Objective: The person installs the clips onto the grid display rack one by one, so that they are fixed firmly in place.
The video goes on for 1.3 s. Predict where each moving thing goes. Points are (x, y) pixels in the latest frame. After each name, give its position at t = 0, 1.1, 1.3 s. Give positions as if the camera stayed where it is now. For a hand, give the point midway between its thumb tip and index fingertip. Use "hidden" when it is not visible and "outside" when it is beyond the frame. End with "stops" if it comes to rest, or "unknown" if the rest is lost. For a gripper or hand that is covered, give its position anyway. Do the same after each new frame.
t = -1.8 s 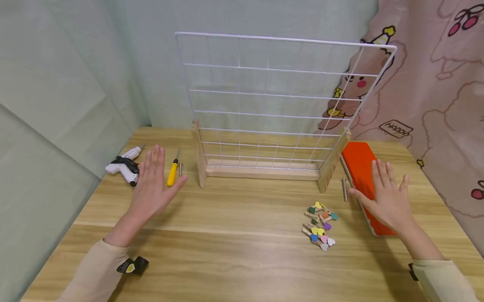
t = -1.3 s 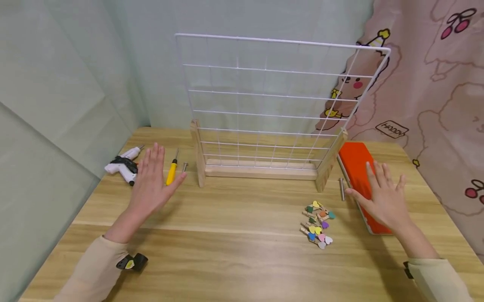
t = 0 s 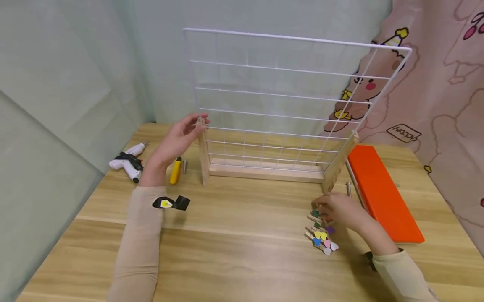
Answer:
pale yellow heart clip: hidden (320, 203) (320, 189)
right hand: (309, 208) (314, 203) (315, 195)

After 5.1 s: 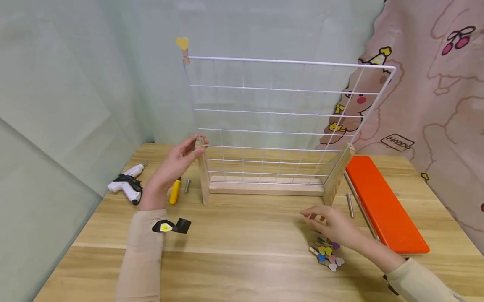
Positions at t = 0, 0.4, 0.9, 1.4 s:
dark green heart clip: (319, 229) (318, 229) (318, 227) (308, 214)
right hand: (297, 217) (308, 230) (309, 229) (300, 219)

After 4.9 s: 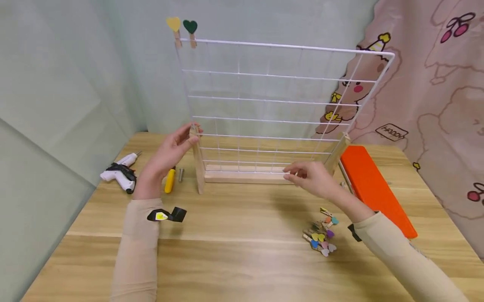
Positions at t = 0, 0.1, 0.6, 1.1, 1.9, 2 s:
bright yellow heart clip: (326, 212) (326, 212) (325, 210) (324, 208) (294, 186) (285, 174)

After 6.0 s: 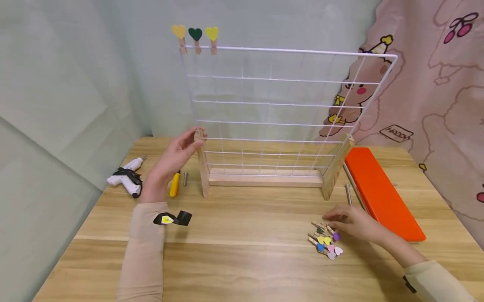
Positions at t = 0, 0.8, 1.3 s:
orange heart clip: hidden (323, 207) (279, 130)
right hand: (320, 222) (313, 209) (275, 138)

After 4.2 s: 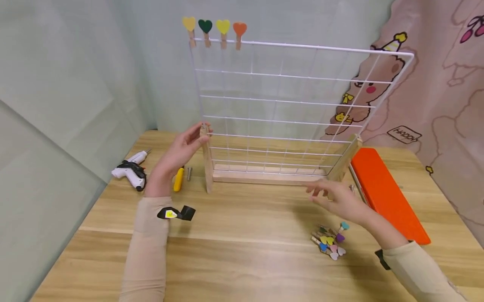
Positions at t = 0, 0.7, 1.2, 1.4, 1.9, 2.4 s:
pale yellow heart clip: (322, 229) (321, 226) (319, 223) (319, 222) (314, 197) (297, 94)

